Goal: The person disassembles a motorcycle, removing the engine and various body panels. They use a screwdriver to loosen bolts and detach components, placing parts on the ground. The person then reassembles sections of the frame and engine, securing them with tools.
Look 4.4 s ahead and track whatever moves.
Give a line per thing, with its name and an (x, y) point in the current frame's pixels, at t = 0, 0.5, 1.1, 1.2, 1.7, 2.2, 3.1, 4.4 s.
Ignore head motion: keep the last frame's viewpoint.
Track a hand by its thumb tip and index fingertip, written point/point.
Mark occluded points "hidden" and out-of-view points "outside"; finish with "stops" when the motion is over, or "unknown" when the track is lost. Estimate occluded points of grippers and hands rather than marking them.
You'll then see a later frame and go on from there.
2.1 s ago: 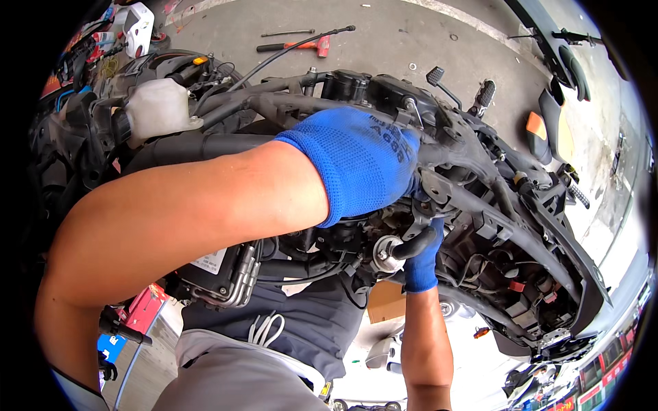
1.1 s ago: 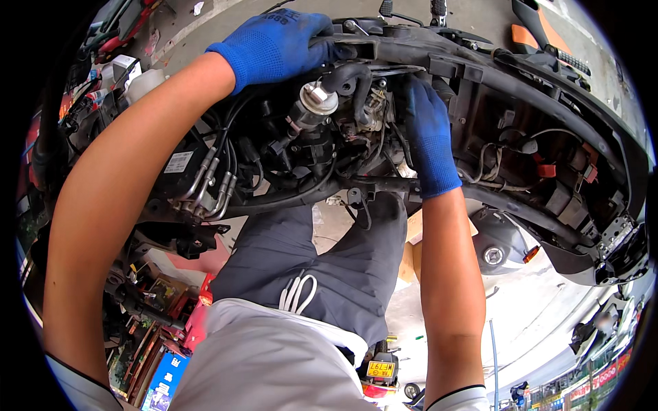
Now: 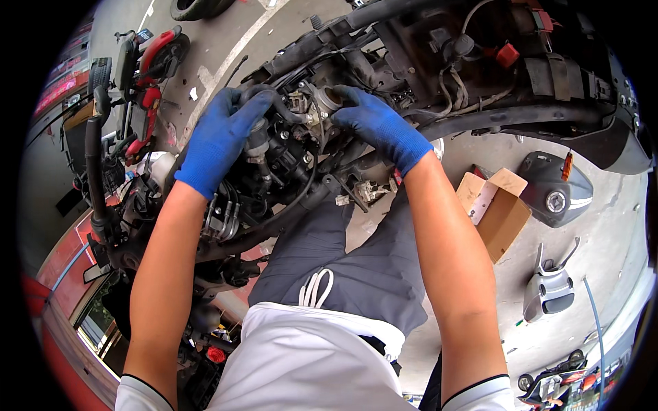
left hand: (268, 97)/(258, 100) (275, 90)/(260, 75) (326, 129)/(293, 105) (314, 127)/(280, 107) (244, 104)/(232, 94) (252, 105)/(240, 108) (242, 113)/(234, 115) (248, 121)/(243, 117)
right hand: (337, 114)/(336, 89) (326, 95)/(346, 92) (353, 94)/(358, 92) (359, 107)/(342, 93) (350, 110)/(347, 104) (379, 159)/(379, 157) (397, 163)/(396, 167) (343, 155)/(344, 149)

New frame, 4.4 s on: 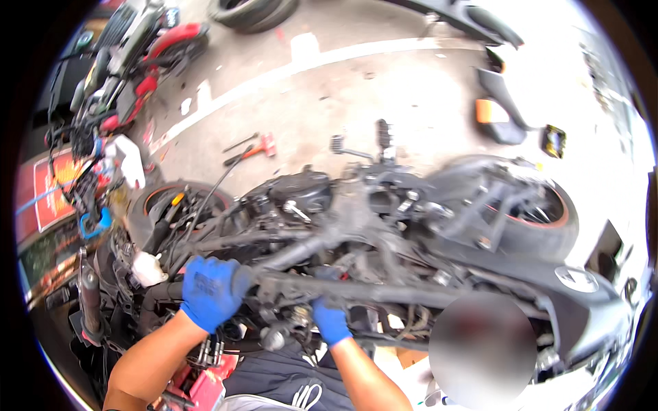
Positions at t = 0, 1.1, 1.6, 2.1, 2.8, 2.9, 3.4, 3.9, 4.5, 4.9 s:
left hand: (243, 279)/(237, 269) (234, 245)/(236, 229) (240, 199)/(245, 182) (246, 328)/(249, 319) (317, 363)/(317, 349) (329, 370)/(331, 358) (260, 331)/(257, 328) (271, 360)/(270, 357) (239, 367)/(240, 369) (243, 361)/(241, 361)
right hand: (308, 295)/(310, 286) (441, 372)/(435, 364) (317, 409)/(315, 408) outside/(345, 409) (348, 408)/(347, 403) (343, 410)/(342, 406) (281, 398)/(282, 397) outside (358, 407)/(356, 406) (368, 400)/(371, 395)

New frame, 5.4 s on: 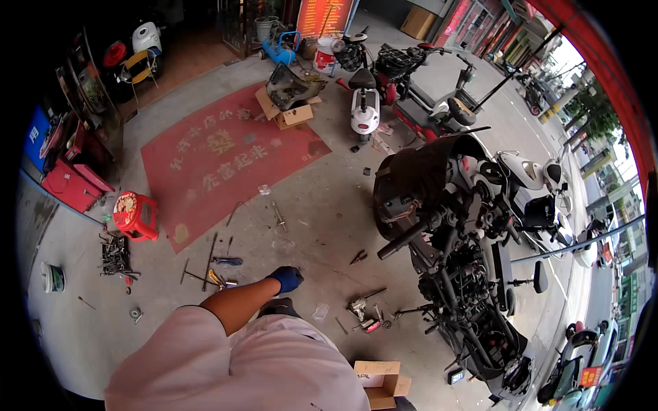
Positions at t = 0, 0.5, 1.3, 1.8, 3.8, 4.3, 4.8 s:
left hand: (303, 281)/(299, 280) (209, 292)/(210, 298) (209, 301)/(214, 301) (200, 263)/(207, 264) (206, 230)/(207, 227) (191, 269)/(193, 267) (248, 358)/(249, 354)
right hand: (356, 391)/(352, 389) (365, 302)/(364, 303) (277, 175)/(278, 177) (198, 137)/(200, 141) (120, 238)/(119, 240) (128, 339)/(128, 336) (156, 399)/(156, 394)

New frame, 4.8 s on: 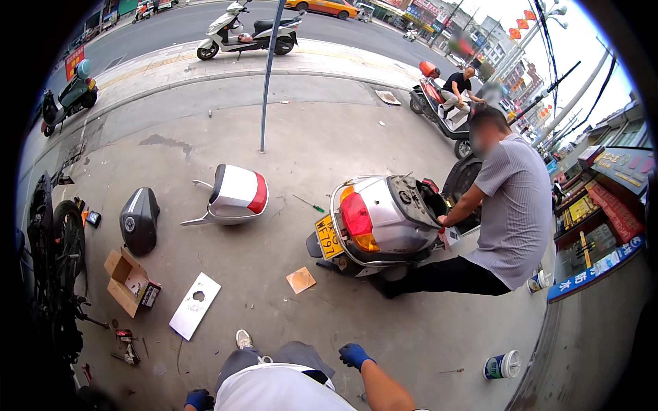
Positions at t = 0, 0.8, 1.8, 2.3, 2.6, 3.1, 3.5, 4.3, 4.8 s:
left hand: (204, 388)/(206, 388) (171, 292)/(173, 298) (169, 207)/(169, 211) (171, 250)/(172, 258) (167, 261)/(171, 269) (159, 265)/(163, 269) (143, 246)/(146, 246) (92, 174)/(96, 176) (86, 180)/(89, 179)
right hand: (339, 350)/(339, 353) (295, 209)/(296, 213) (317, 224)/(319, 223) (304, 239)/(309, 247) (309, 210)/(312, 207) (241, 161)/(246, 165) (198, 138)/(203, 139) (139, 114)/(143, 115) (92, 126)/(94, 127)

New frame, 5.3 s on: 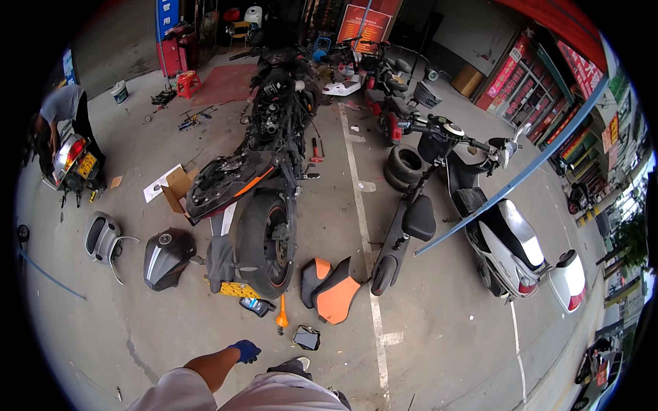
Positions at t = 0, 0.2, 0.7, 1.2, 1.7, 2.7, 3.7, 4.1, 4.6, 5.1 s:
green-handled screwdriver: hidden hidden (403, 319) (402, 263) (379, 182) (305, 116) (300, 117) (301, 116) (307, 119) (304, 122)
left hand: (260, 351)/(257, 355) (281, 336)/(282, 340) (272, 394)/(272, 400) (292, 355)/(292, 360) (308, 185)/(307, 189) (269, 147)/(257, 147) (275, 144)/(264, 143) stops
right hand: outside (398, 407)/(392, 405) (411, 329)/(410, 331) (407, 270)/(406, 266) (391, 192)/(390, 187) (307, 116)/(308, 117) (302, 118)/(303, 118) (302, 116)/(303, 117) (308, 119)/(310, 120) (309, 124)/(309, 123)

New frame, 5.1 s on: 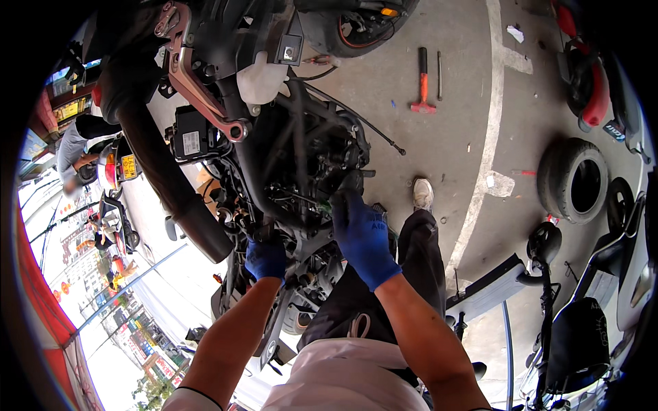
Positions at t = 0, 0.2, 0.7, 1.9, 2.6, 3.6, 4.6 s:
green-handled screwdriver: (320, 204) (320, 206) (346, 199) (375, 179) (376, 181) (376, 184) (331, 200)
left hand: (279, 232)/(259, 233) (281, 233)/(263, 233) (292, 231)/(269, 221) (302, 227)/(292, 220) (300, 230)/(290, 223) (299, 228)/(290, 224) (274, 222)/(277, 225)
right hand: (337, 209)/(342, 191) (342, 207)/(346, 192) (364, 193)/(368, 182) (389, 165)/(385, 174) (390, 165)/(385, 176) (387, 176)/(385, 178) (339, 209)/(346, 196)

